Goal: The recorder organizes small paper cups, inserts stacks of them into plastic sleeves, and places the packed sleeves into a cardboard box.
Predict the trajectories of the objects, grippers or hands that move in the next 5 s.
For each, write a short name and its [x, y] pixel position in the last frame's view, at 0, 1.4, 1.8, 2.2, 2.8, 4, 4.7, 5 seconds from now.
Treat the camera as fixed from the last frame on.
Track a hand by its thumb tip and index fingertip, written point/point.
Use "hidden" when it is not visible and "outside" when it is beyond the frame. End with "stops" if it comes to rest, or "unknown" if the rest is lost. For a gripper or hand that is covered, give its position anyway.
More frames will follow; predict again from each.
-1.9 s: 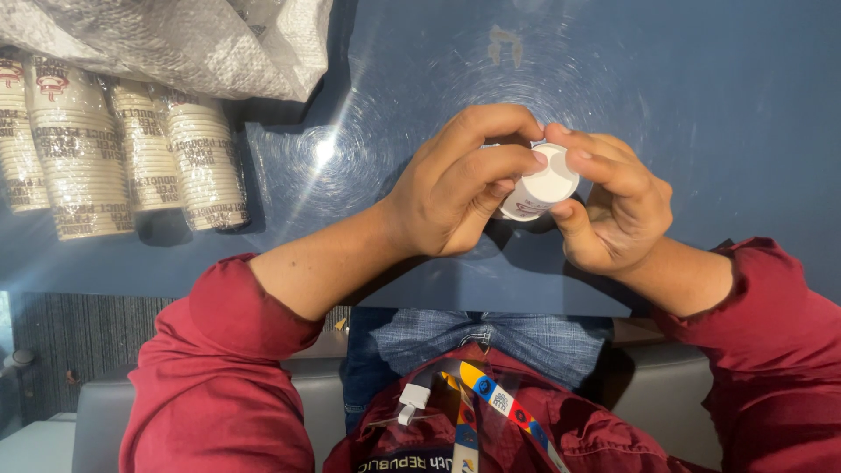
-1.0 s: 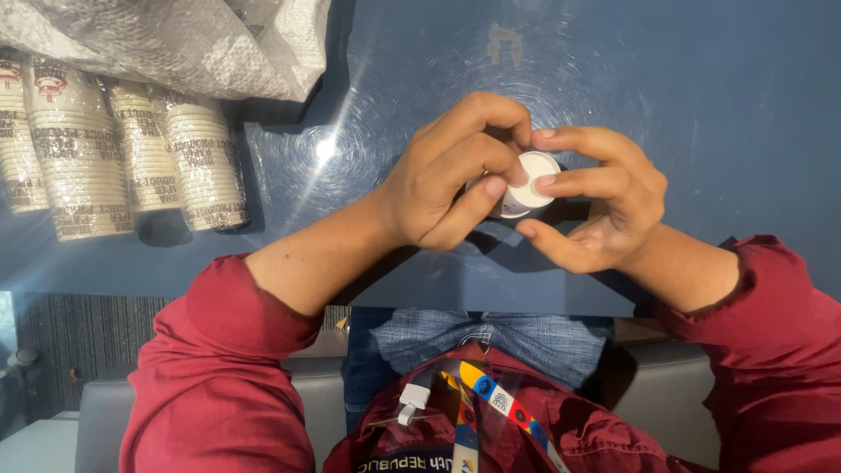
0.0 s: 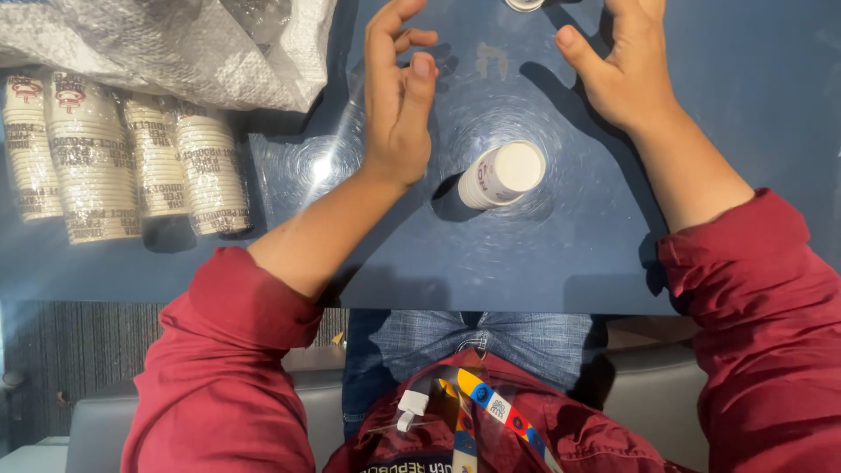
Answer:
small white paper cup: hidden [580, 17] [542, 66] [585, 92] [562, 180] [527, 165] [516, 162] [515, 168]
left hand: [426, 66]/[418, 15] [437, 64]/[452, 41] [456, 114]/[514, 60] [469, 215]/[542, 109] [512, 220]/[525, 171] [511, 179]/[523, 138] [500, 161]/[506, 146] [510, 176]/[506, 156]
right hand: [562, 39]/outside [574, 43]/[622, 32] [549, 93]/[592, 44] [593, 128]/[634, 69] [569, 203]/[615, 161] [543, 188]/[558, 144] [532, 177]/[546, 150] [529, 190]/[541, 159]

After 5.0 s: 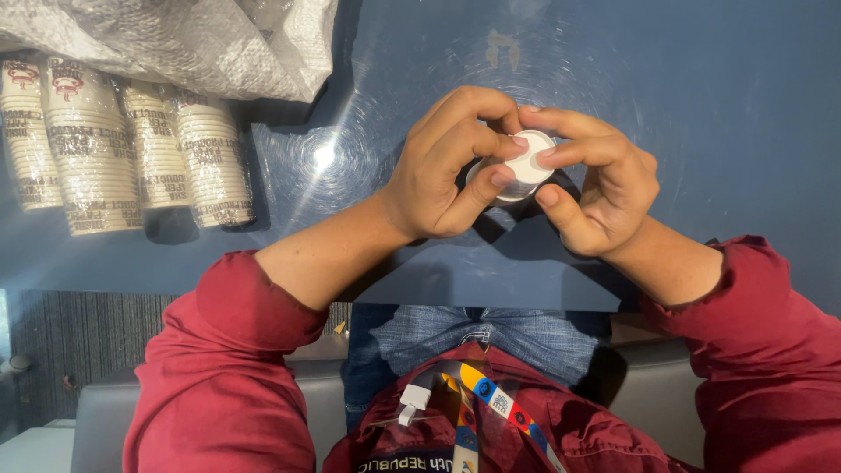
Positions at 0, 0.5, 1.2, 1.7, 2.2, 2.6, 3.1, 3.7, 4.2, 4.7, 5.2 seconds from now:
small white paper cup: hidden hidden outside [488, 23] outside [624, 13] [595, 115] [579, 140] [550, 154] [556, 139] [551, 149]
small white paper cup: outside outside outside [467, 49] [441, 6] stops
left hand: [519, 172]/[515, 150] [476, 196]/[507, 112] [445, 43]/[448, 7] [486, 75]/[450, 6] [427, 48]/outside [454, 52]/[436, 3] [508, 250]/[556, 125] [515, 256]/[542, 111] [525, 204]/[531, 96] [512, 175]/[532, 107] [504, 162]/[535, 110]
right hand: [538, 185]/[551, 153] [598, 163]/[592, 85] [502, 75]/outside [503, 103]/[485, 49] [568, 43]/[603, 7] [608, 65]/[643, 45] [572, 178]/[642, 104] [579, 189]/[608, 167] [552, 193]/[603, 155] [558, 172]/[595, 151] [551, 180]/[599, 145]

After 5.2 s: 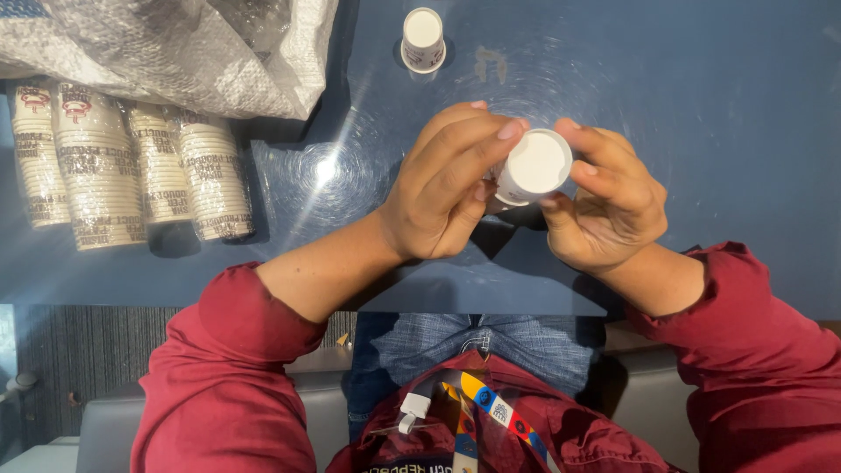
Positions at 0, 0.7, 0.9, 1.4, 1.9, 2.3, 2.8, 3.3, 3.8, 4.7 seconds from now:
small white paper cup: [534, 166] [527, 174] [516, 178] [512, 179] [509, 180] [509, 180] [509, 180] [509, 180] [509, 180] hidden
small white paper cup: [423, 39] [423, 39] [423, 39] [423, 39] [423, 39] [423, 39] [457, 72] [501, 54] [530, 79] [524, 173]
left hand: [490, 178]/[515, 132] [499, 187]/[526, 156] [503, 184]/[511, 165] [504, 205]/[504, 166] [459, 153]/[448, 66] [443, 95]/[438, 19] [448, 89]/[454, 50] [467, 104]/[486, 58] [444, 227]/[518, 95] [468, 289]/[524, 175]
right hand: [536, 195]/[578, 162] [533, 193]/[561, 161] [523, 190]/[548, 169] [505, 203]/[540, 171] [561, 193]/[586, 70] [550, 107]/[517, 63] [495, 136]/[483, 78] [542, 139]/[561, 43] [563, 133]/[593, 37] [532, 208]/[602, 136]

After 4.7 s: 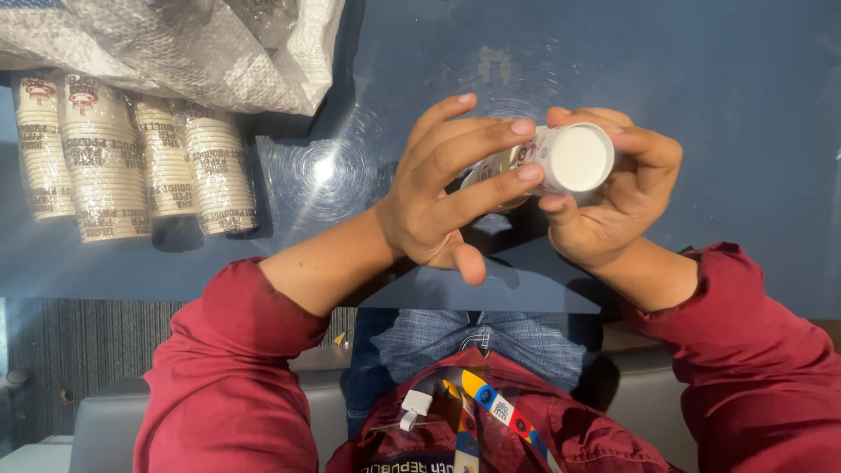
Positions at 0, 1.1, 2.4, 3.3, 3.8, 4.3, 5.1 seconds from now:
stack of white paper cups: [497, 179] [497, 179] [497, 179] [520, 161] [533, 108] [593, 113] [633, 115]
small white paper cup: [565, 159] [539, 160] [520, 168] hidden hidden hidden hidden
left hand: [477, 284]/[536, 169] [513, 180]/[532, 143] [519, 192]/[519, 160] [466, 168]/[441, 52] unknown
right hand: [541, 203]/[613, 131] [534, 201]/[568, 131] [519, 194]/[546, 137] [479, 210]/[483, 154] [489, 167]/[495, 115] [535, 166]/[548, 110] [559, 190]/[544, 100]

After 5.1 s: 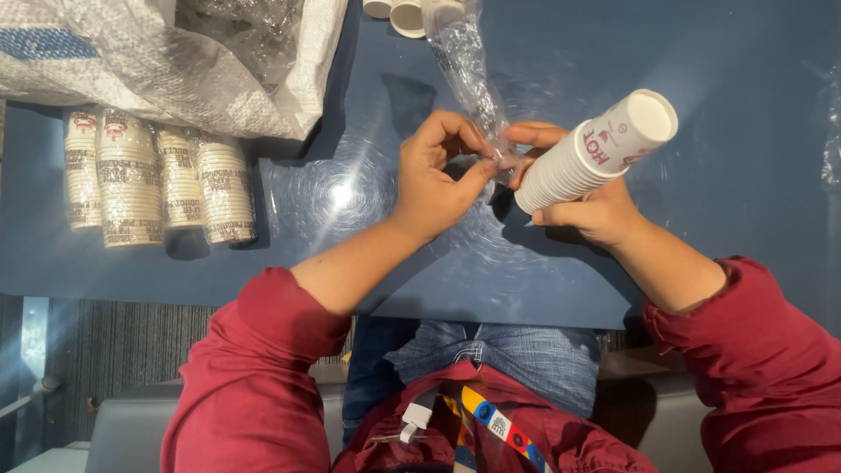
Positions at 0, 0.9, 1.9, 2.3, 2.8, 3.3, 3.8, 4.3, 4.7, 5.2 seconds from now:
stack of white paper cups: [589, 155] [533, 140] [519, 180] [550, 162] [540, 249] [523, 172] [551, 163] [547, 159] [540, 158] [567, 156]
clear printed plastic sleeve: [468, 76] [449, 77] [443, 95] [445, 116] [461, 136] [474, 94] [515, 84] [501, 94] [495, 95] [524, 73]
left hand: [499, 161]/[474, 145] [452, 105]/[422, 94] [429, 103]/[384, 76] [350, 44]/[366, 18] [435, 86]/[399, 115] [423, 95]/[412, 83] [430, 106]/[416, 93] [460, 121]/[447, 89] [452, 116]/[445, 114] [427, 120]/[424, 121]
right hand: [536, 221]/[517, 139] [492, 199]/[499, 144] [485, 225]/[476, 136] [515, 217]/[503, 146] [499, 217]/[515, 185] [493, 235]/[508, 110] [504, 217]/[535, 108] [506, 216]/[532, 101] [507, 215]/[522, 105] [514, 204]/[557, 97]

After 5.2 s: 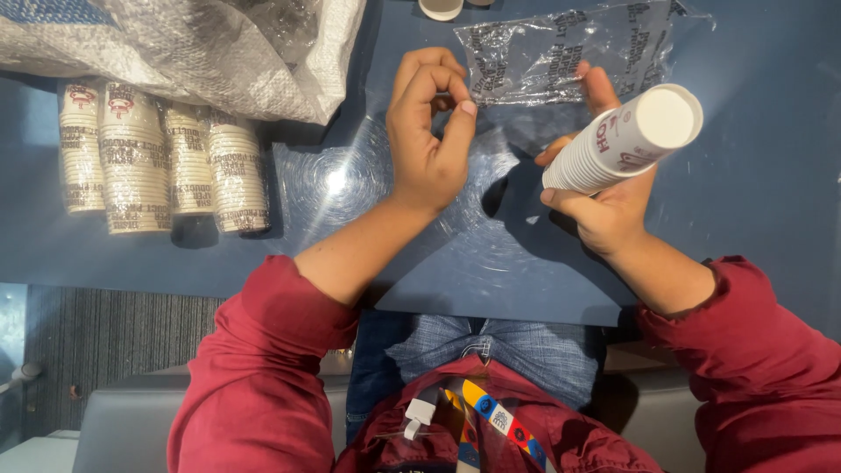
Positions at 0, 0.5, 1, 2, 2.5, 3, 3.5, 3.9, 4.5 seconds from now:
stack of white paper cups: [615, 145] [587, 160] [598, 155] [593, 164] [542, 163] [615, 147] [591, 152] [542, 182] [530, 217]
clear printed plastic sleeve: [572, 55] [584, 61] [587, 63] [548, 85] [520, 78] [529, 70] [531, 84] [425, 130] [421, 160]
left hand: [465, 100]/[462, 102] [468, 76]/[456, 74] [481, 85]/[433, 86] [459, 62]/[469, 77] [476, 71]/[453, 41] [454, 61]/[446, 54] [513, 92]/[490, 41] [527, 134]/[527, 116] [537, 165]/[515, 162]
right hand: [545, 194]/[602, 83] [532, 201]/[567, 108] [537, 196]/[589, 91] [530, 219]/[580, 109] [513, 214]/[518, 112] [552, 198]/[599, 85] [555, 213]/[569, 105] [541, 240]/[522, 185] [541, 255]/[516, 210]

